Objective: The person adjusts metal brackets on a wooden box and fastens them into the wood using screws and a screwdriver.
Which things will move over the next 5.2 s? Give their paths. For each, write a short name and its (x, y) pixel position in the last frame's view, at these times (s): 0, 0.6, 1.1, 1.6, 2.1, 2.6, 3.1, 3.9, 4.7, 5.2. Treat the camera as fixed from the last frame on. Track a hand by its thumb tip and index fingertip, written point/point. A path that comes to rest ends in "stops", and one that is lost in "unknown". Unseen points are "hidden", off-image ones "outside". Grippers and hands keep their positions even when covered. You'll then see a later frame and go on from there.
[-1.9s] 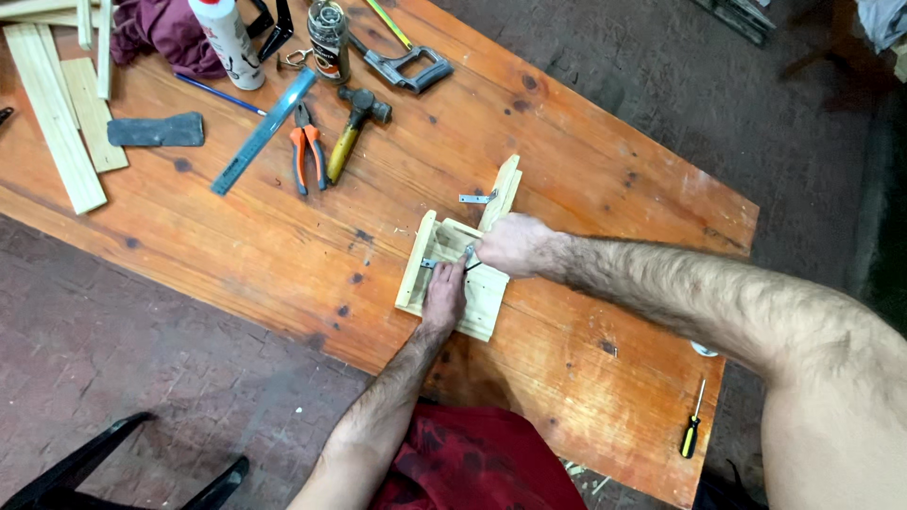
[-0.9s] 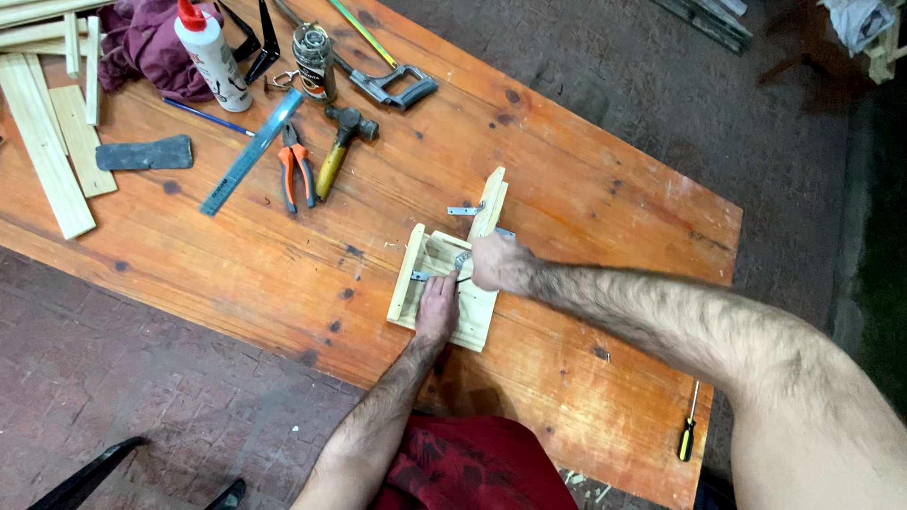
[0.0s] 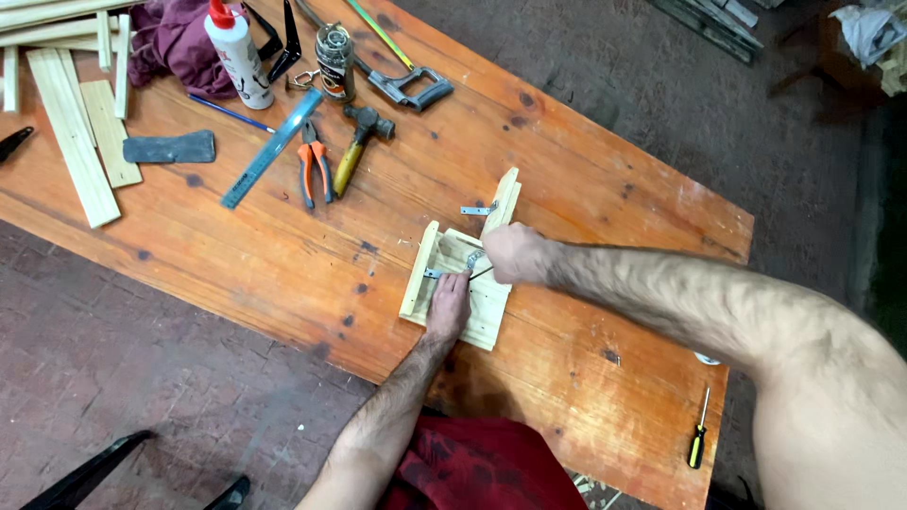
screwdriver with black and green handle: (486, 271) (482, 272) (476, 274) (482, 273) (598, 297) (639, 368) (656, 381) stops
small metal screw: hidden hidden hidden hidden hidden hidden hidden hidden (678, 351) (590, 346)
left hand: (466, 288)/(472, 270) (463, 287)/(472, 272) (464, 291)/(475, 275) (464, 286)/(476, 266) (496, 319)/(501, 309) (586, 342)/(580, 343) (659, 373)/(650, 374) (649, 370)/(648, 366) (666, 360)/(661, 340) (590, 344)/(590, 339)
right hand: (504, 263)/(506, 265) (490, 273)/(497, 260) (494, 270)/(498, 280) (493, 263)/(501, 264) (591, 301)/(596, 296) (644, 389)/(650, 373) (653, 405)/(664, 392) (697, 353)/(697, 348) (681, 352)/(679, 349) (592, 344)/(591, 342)

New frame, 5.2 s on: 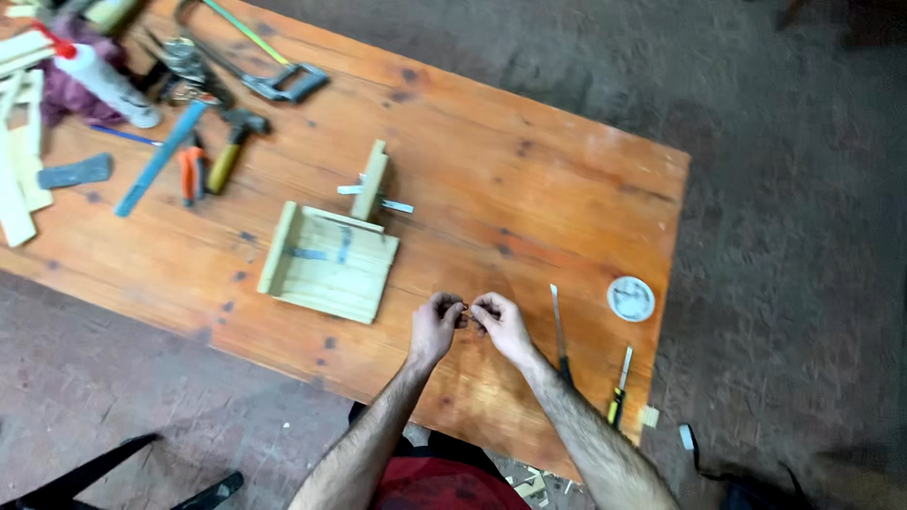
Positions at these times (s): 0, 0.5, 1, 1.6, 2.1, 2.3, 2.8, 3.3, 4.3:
small metal screw: (466, 309) (352, 291) hidden hidden hidden hidden hidden hidden hidden
left hand: (461, 305)/(463, 301) (354, 294)/(354, 288) (340, 291)/(348, 290) (285, 250)/(281, 251) (302, 252)/(294, 251) (303, 253)/(295, 251) (301, 269)/(292, 256) (303, 284)/(297, 279) (299, 286)/(295, 278)
right hand: (472, 307)/(473, 305) (442, 273)/(444, 267) (427, 296)/(416, 291) (305, 275)/(308, 244) (309, 282)/(319, 253) stops

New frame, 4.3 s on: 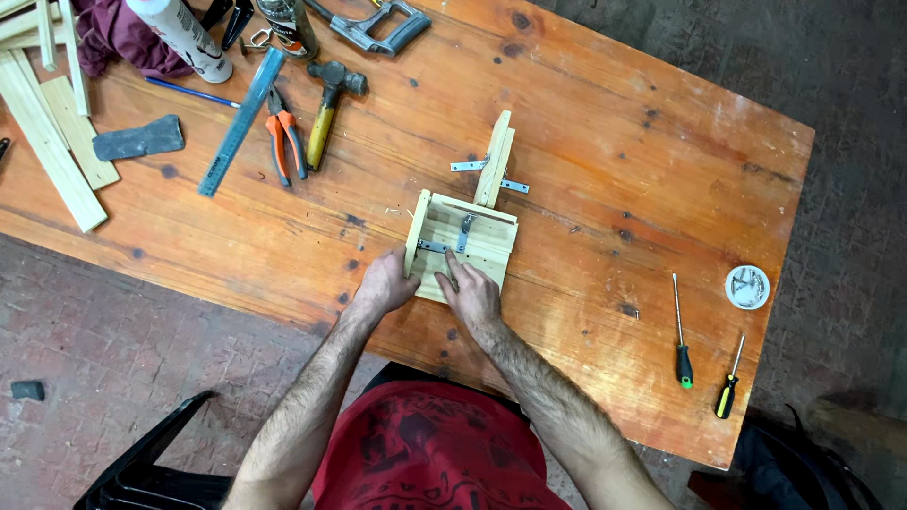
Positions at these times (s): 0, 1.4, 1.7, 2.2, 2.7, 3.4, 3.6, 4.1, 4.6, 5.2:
screwdriver with black and green handle: (680, 336) (680, 336) (680, 336) (685, 334) (689, 323) (514, 241) (485, 240) (469, 243) stops
small metal screw: hidden (435, 241) (450, 260) (444, 251) (449, 245) stops
left hand: (418, 277)/(408, 266) (434, 244)/(435, 234) (456, 267)/(454, 259) (448, 255)/(447, 247) (452, 249)/(449, 238) stops
right hand: (436, 275)/(445, 251) (535, 300)/(538, 294) (612, 307)/(620, 299) (679, 346)/(705, 343) (684, 336)/(696, 333) (529, 246)/(534, 237) (507, 240)/(506, 237) (482, 226)/(484, 233) stops

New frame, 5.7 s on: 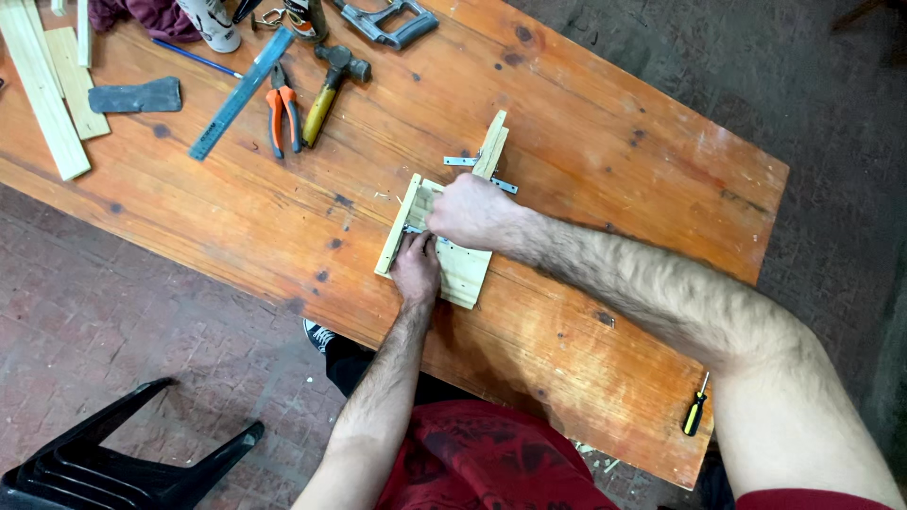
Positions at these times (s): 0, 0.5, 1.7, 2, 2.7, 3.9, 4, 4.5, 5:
screwdriver with black and green handle: (434, 235) (427, 236) (448, 220) (443, 227) (439, 233) stops
right hand: (446, 217)/(453, 228) (437, 213)/(441, 226) (458, 202)/(457, 201) (449, 208)/(447, 209) (455, 218)/(442, 215) (449, 202)/(442, 202) (452, 208)/(448, 211) (443, 209)/(438, 212) (435, 214)/(435, 219)

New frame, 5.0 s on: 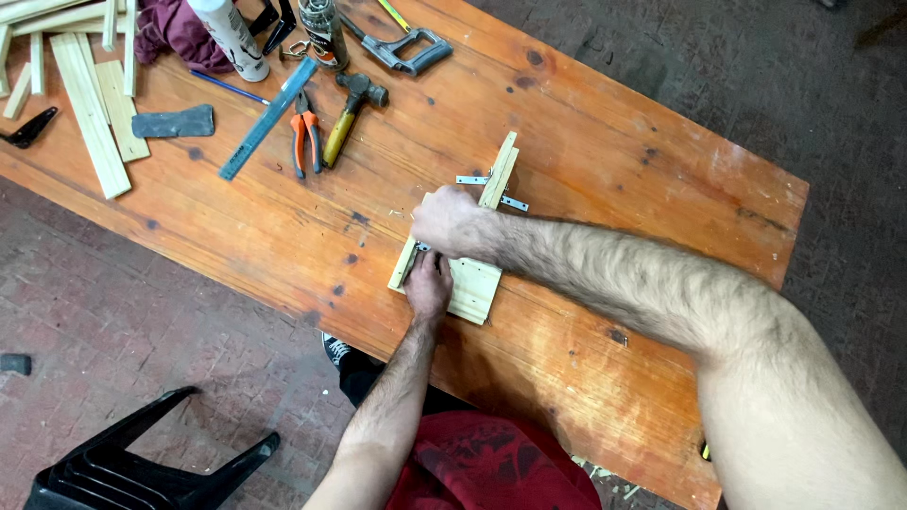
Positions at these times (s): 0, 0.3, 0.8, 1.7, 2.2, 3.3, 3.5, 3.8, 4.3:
right hand: (440, 231)/(441, 236) (445, 223)/(445, 219) (439, 229)/(443, 226) (449, 233)/(445, 233) (448, 228)/(445, 228) (447, 227)/(445, 225) (453, 226)/(450, 220) (444, 225)/(442, 221) (446, 225)/(444, 222)

